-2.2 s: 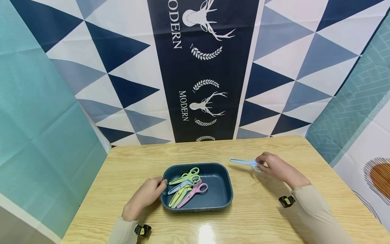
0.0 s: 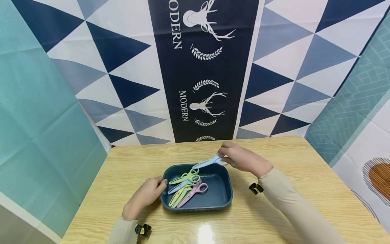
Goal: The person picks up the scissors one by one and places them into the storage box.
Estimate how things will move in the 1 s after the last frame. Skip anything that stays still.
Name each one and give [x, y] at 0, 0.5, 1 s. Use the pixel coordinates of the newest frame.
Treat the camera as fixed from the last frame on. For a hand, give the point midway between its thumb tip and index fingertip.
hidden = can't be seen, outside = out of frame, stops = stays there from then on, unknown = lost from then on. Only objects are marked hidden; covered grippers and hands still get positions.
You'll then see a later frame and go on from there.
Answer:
light blue scissors: [210, 161] [202, 170] [195, 175]
right hand: [226, 159] [217, 165] [208, 171]

